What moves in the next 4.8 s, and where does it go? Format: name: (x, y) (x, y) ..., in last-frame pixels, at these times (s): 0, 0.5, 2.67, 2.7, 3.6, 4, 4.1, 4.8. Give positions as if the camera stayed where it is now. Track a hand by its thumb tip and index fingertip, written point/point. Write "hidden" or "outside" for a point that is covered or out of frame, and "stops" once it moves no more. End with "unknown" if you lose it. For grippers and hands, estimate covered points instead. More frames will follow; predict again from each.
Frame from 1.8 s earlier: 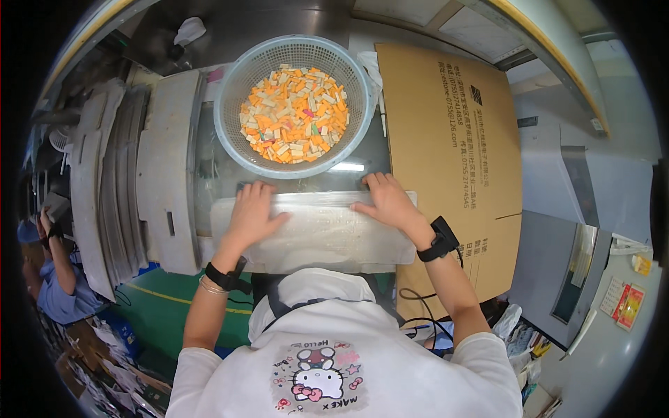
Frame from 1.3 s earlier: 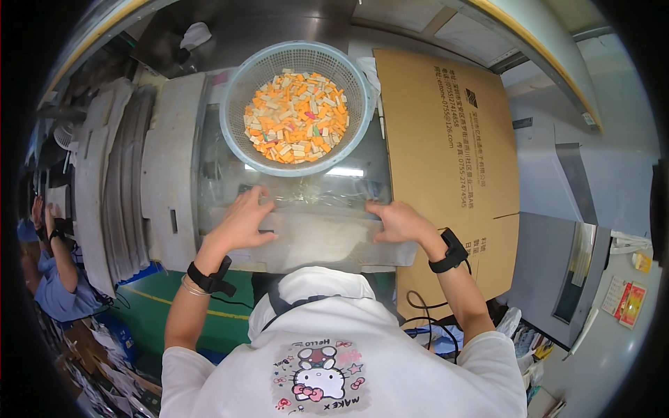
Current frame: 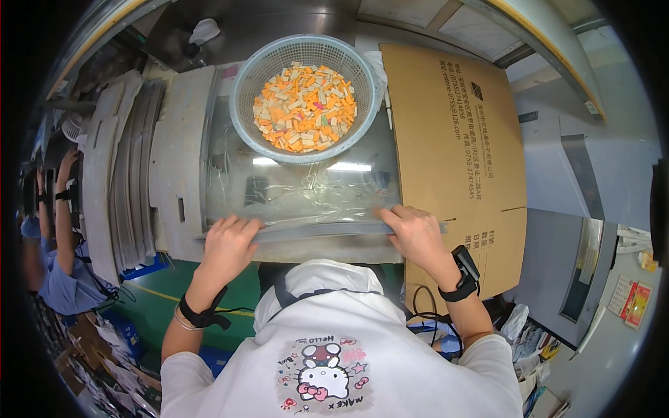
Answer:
stack of translucent die-cut plastic sheets: (322, 229) (325, 240) (324, 209) (324, 209) (318, 203) (319, 202) stops
left hand: (252, 244)/(258, 229) (247, 251)/(257, 233) (313, 228)/(317, 215) (312, 226)/(316, 215) (320, 222)/(319, 213) (319, 221)/(323, 213) (316, 226)/(320, 219) (295, 123)/(299, 107)
right hand: (396, 230)/(382, 215) (403, 232)/(391, 227) (352, 221)/(347, 214) (352, 219)/(347, 213) (351, 221)/(348, 215) (350, 222)/(348, 216) (350, 224)/(347, 217) (353, 238)/(343, 223)

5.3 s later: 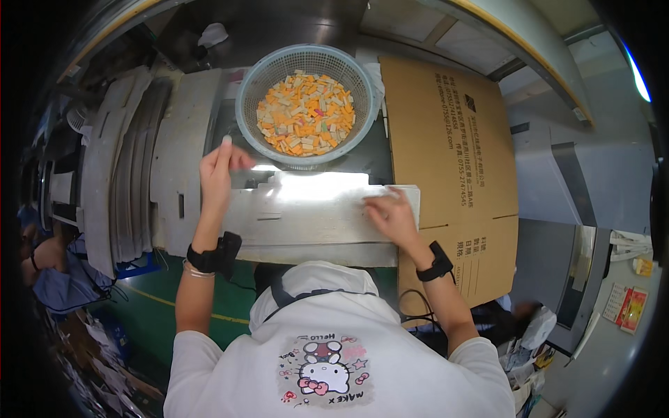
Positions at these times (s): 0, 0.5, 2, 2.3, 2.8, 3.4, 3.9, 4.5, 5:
stack of translucent die-cut plastic sheets: (319, 211) (318, 216) (318, 222) (319, 226) (324, 226) (321, 221) (316, 217) (314, 214) (323, 238)
left hand: (234, 146)/(247, 152) (261, 207)/(250, 199) (245, 245)/(238, 225) (246, 250)/(245, 235) (246, 252)/(245, 237) (209, 242)/(232, 238) (197, 239)/(224, 243) (231, 251)/(229, 236) (236, 250)/(229, 245)
right hand: (370, 213)/(367, 205) (365, 199)/(379, 191) (390, 231)/(396, 216) (393, 234)/(398, 219) (402, 234)/(407, 221) (443, 222)/(423, 223) (447, 218)/(425, 227) (420, 240)/(416, 218) (413, 229)/(416, 219)

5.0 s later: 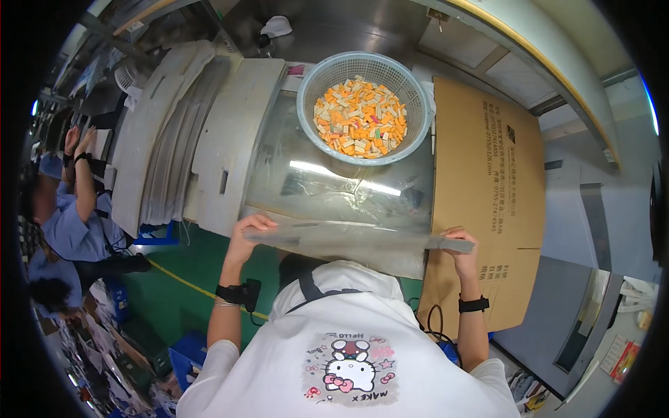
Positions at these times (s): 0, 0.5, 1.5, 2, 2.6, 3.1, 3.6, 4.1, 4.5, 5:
stack of translucent die-cut plastic sheets: (358, 239) (357, 223) (355, 226) (357, 214) (358, 229) (356, 233) (356, 231) (362, 224) (362, 224) (363, 229)
left hand: (268, 236)/(262, 231) (275, 219)/(277, 218) (278, 218)/(277, 207) (264, 240)/(263, 223) (264, 244)/(264, 226) (261, 244)/(263, 220) (317, 246)/(330, 195) (341, 235)/(343, 225) (338, 236)/(343, 225) (339, 243)/(343, 233)
right hand: (443, 245)/(447, 236) (440, 228)/(439, 222) (430, 220)/(433, 210) (443, 240)/(451, 228) (440, 244)/(447, 226) (440, 244)/(446, 230) (441, 243)/(446, 231) (444, 242)/(458, 218) (418, 254)/(425, 238) (398, 261)/(398, 250)

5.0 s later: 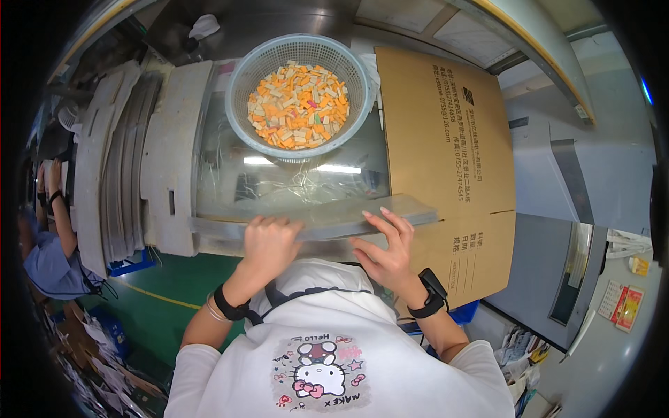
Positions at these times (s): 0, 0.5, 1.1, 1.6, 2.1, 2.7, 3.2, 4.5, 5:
left hand: (295, 242)/(297, 231) (293, 235)/(295, 224) (294, 233)/(296, 221) (294, 231)/(294, 220) (291, 230)/(297, 219) (292, 229)/(295, 220) stops
right hand: (359, 251)/(356, 240) (359, 252)/(359, 243) (356, 233)/(356, 228) (344, 234)/(344, 228) (343, 235)/(335, 230) (342, 235)/(332, 230) (338, 231)/(331, 224) (347, 199)/(344, 191) (343, 190)/(339, 168)

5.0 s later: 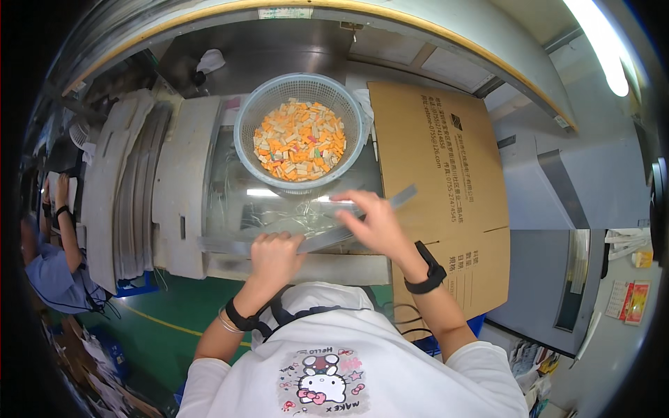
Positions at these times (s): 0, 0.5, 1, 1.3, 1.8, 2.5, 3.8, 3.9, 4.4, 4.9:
stack of translucent die-cut plastic sheets: (316, 240) (316, 243) (313, 241) (312, 241) (318, 238) (297, 245) (316, 243) (316, 244) (314, 251) (317, 235)
left hand: (301, 252)/(298, 243) (302, 253)/(299, 242) (259, 264)/(259, 244) (259, 260)/(257, 249) (258, 261)/(257, 244) (228, 276)/(213, 259) (231, 280)/(232, 264) (231, 280)/(232, 264) (235, 278)/(236, 265) (234, 268)/(242, 261)
right hand: (343, 217)/(339, 197) (345, 242)/(336, 232) unknown

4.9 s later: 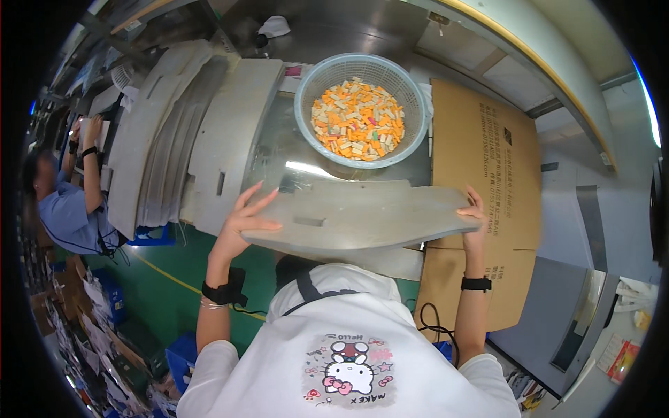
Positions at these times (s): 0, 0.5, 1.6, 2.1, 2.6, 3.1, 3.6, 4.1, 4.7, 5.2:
stack of translucent die-cut plastic sheets: (361, 216) (359, 219) (354, 217) (335, 248) (273, 193) (214, 145) (231, 139) (233, 141) (235, 144) (219, 139)
left hand: (269, 234)/(278, 228) (270, 226)/(258, 206) (260, 246)/(261, 227) (227, 262)/(233, 254) (209, 261)/(201, 240) (210, 227)/(207, 219) (231, 220)/(230, 217) (220, 229)/(221, 221) (229, 232)/(219, 230) (256, 206)/(229, 196)
right hand: (453, 216)/(456, 211) (451, 225)/(464, 209) (430, 239)/(436, 226) (448, 233)/(457, 221) (399, 150)/(400, 132) (269, 64)/(271, 58) (263, 73)/(272, 59) (264, 77)/(281, 62) (263, 75)/(280, 57) (242, 113)/(248, 83)

